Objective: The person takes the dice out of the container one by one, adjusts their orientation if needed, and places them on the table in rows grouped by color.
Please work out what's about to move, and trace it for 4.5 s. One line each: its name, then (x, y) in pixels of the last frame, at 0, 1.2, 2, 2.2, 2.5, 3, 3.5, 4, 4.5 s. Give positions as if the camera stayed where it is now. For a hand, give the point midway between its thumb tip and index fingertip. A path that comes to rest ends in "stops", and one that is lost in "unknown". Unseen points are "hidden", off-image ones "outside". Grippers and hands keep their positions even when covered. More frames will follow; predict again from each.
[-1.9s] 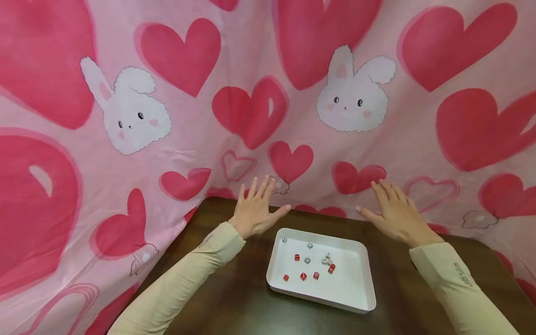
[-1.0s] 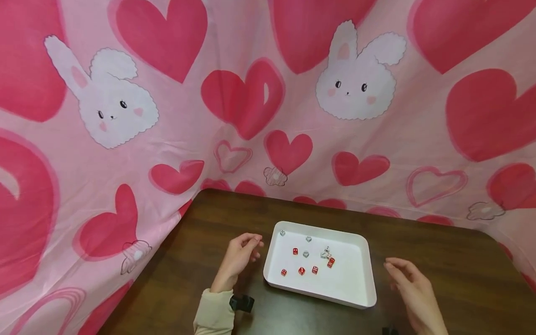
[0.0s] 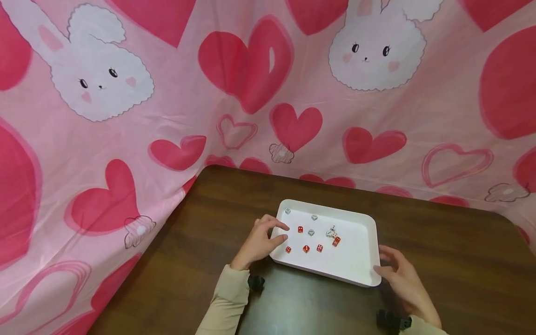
red die with white pips: (288, 249) (288, 249) (291, 246) (292, 245) (293, 243) (293, 242) (293, 242) (291, 235) (285, 228)
left hand: (288, 236) (290, 253) (294, 250) (295, 247) (296, 246) (295, 247) (294, 247) (293, 240) (287, 233)

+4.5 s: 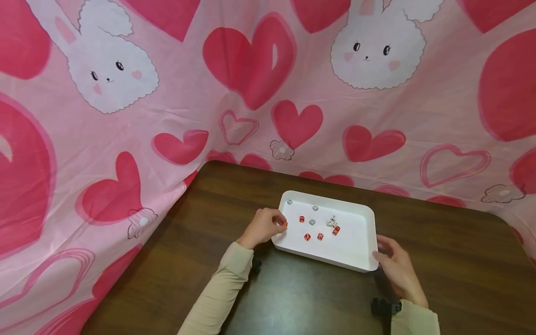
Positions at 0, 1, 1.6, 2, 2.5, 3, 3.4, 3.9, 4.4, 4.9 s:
red die with white pips: (285, 224) (279, 223) (277, 232) (276, 239) (277, 246) (276, 258) (276, 262) stops
left hand: (286, 228) (282, 229) (278, 238) (278, 245) (278, 254) (277, 265) (277, 270) stops

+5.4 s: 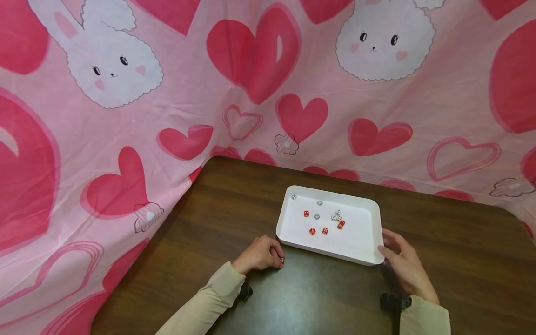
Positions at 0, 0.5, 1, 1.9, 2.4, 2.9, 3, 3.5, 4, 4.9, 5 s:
left hand: (282, 267) (282, 267) (282, 267) (279, 247) (304, 231) (313, 230) (314, 230) (313, 233) (314, 236) stops

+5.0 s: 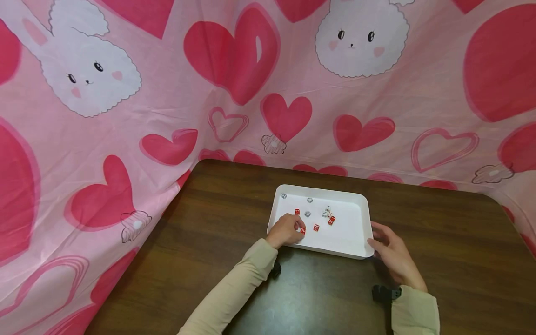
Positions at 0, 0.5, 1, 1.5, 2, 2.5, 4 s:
red die with white pips: (302, 231) (302, 230) (301, 228) (304, 224) (302, 221) (297, 222) (292, 238)
left hand: (303, 236) (303, 235) (303, 232) (306, 230) (305, 227) (301, 227) (295, 245)

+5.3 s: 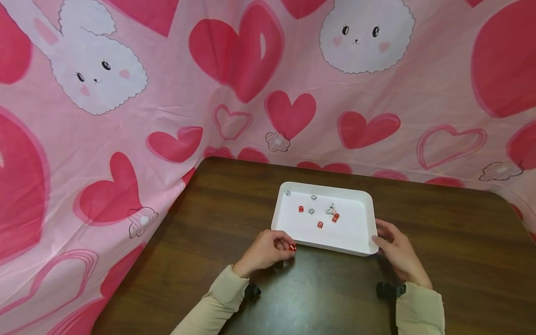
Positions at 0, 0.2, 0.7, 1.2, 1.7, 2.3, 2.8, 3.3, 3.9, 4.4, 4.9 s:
red die with white pips: (292, 248) (293, 249) (293, 251) (293, 256) stops
left hand: (295, 255) (294, 255) (295, 259) (294, 263) (294, 263) (293, 264) (292, 264) (291, 263) (291, 262) (291, 258) (285, 238)

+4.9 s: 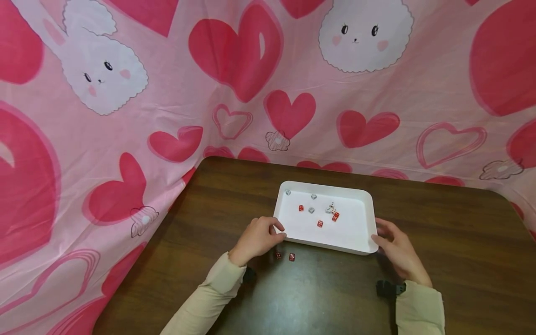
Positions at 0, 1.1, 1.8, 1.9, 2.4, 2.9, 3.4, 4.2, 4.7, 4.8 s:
left hand: (285, 236) (306, 203) (309, 190) (307, 191) (302, 204) (300, 211) (301, 215) stops

